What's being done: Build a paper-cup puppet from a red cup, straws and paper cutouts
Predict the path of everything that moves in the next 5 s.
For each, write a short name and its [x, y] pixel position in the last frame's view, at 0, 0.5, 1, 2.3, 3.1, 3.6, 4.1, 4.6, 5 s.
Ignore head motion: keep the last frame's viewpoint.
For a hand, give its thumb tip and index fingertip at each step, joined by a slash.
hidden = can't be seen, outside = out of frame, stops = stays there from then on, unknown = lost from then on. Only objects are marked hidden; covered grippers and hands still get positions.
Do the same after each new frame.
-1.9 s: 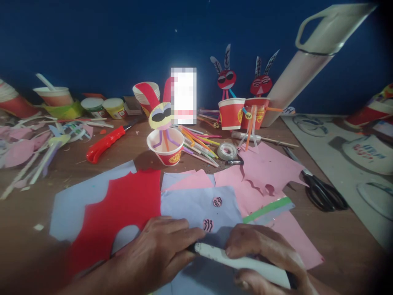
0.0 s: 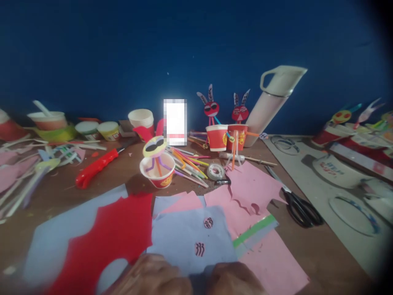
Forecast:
white marker pen: hidden [175, 218] [172, 207] [180, 214] stops
cup puppet with yellow face and red ears: [158, 168] [158, 168] [158, 168] [158, 168] [156, 165] [160, 164] [158, 165] [163, 160] [164, 161]

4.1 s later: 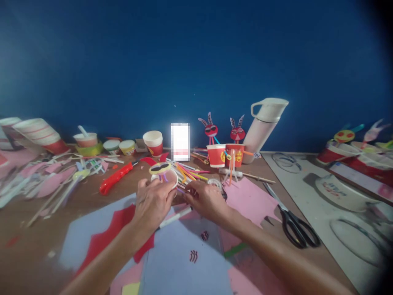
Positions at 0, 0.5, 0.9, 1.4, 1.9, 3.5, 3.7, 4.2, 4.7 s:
cup puppet with yellow face and red ears: [165, 180] [169, 176] [169, 177] [170, 181] [174, 184] [179, 188] stops
small round striped paper cutout: [205, 236] [205, 236] [205, 236] [205, 236] [205, 238] [210, 224] [213, 212] [201, 232] [199, 235]
left hand: [173, 189]/[176, 191] [178, 184]/[177, 189] [177, 187]/[175, 194] [177, 190]/[177, 196] [184, 193]/[185, 196] [199, 215]/[205, 219] [201, 222]/[199, 230] [200, 233]/[196, 234] [195, 234]/[195, 240]
right hand: [190, 195]/[188, 194] [210, 230]/[208, 231] [208, 235]/[208, 235] [211, 234]/[210, 235] [214, 232]/[212, 237] [217, 223]/[218, 228] [221, 211]/[222, 217] [210, 230]/[209, 236] [208, 237]/[204, 237]

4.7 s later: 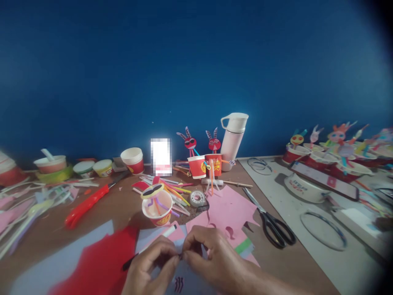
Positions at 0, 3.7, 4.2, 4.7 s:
white glue tube: [215, 182] [215, 182] [221, 183] [226, 238]
small glue cap: hidden hidden [210, 182] [213, 237]
right hand: [189, 257]/[185, 258] [225, 188]/[224, 186] [227, 186]/[227, 181] [239, 242]/[234, 237]

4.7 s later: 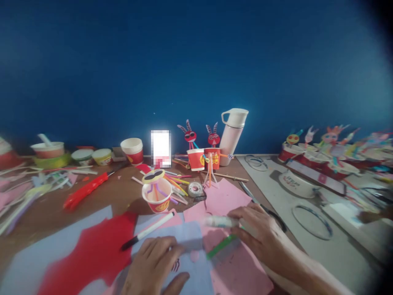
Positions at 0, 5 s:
white glue tube: [221, 222] [206, 238]
small glue cap: [209, 221] [157, 277]
left hand: [183, 272]/[182, 252] [181, 283]/[181, 242]
right hand: [233, 226]/[229, 221] [210, 243]/[205, 230]

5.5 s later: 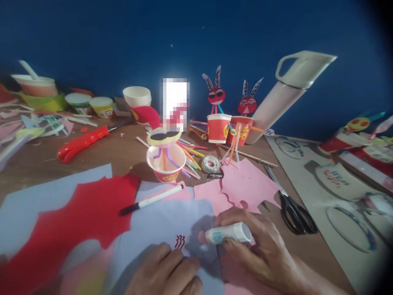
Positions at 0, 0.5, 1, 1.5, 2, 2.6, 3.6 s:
white glue tube: [228, 234] [214, 242] [213, 239] [215, 236] [211, 241] [214, 235] [211, 237]
right hand: [225, 241]/[218, 236] [207, 243]/[205, 235] [205, 242]/[206, 237] [207, 239]/[206, 232] [204, 245]/[202, 235] [206, 237]/[206, 232] [203, 241]/[203, 235]

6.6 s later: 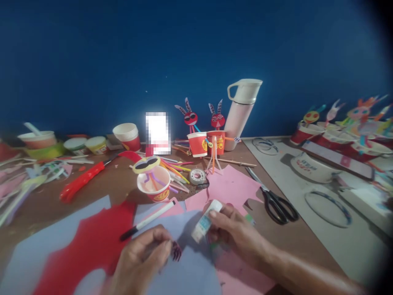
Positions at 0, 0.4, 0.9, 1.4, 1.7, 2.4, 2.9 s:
small round striped paper cutout: [176, 248] [166, 234] [178, 252] [195, 255] [172, 244] [163, 238] [165, 238]
white glue tube: [206, 220] [198, 214] [192, 220] [189, 237] [208, 199] [207, 198] [213, 193]
left hand: [171, 239]/[168, 251] [161, 227]/[162, 238] [175, 244]/[176, 252] [191, 248]/[193, 254] [171, 235]/[171, 245] [156, 231]/[161, 237] [158, 233]/[161, 237]
right hand: [208, 212]/[209, 222] [203, 216]/[198, 213] [196, 232]/[191, 226] [190, 258]/[191, 240] [215, 210]/[211, 201] [216, 202]/[208, 196] [217, 196]/[210, 191]

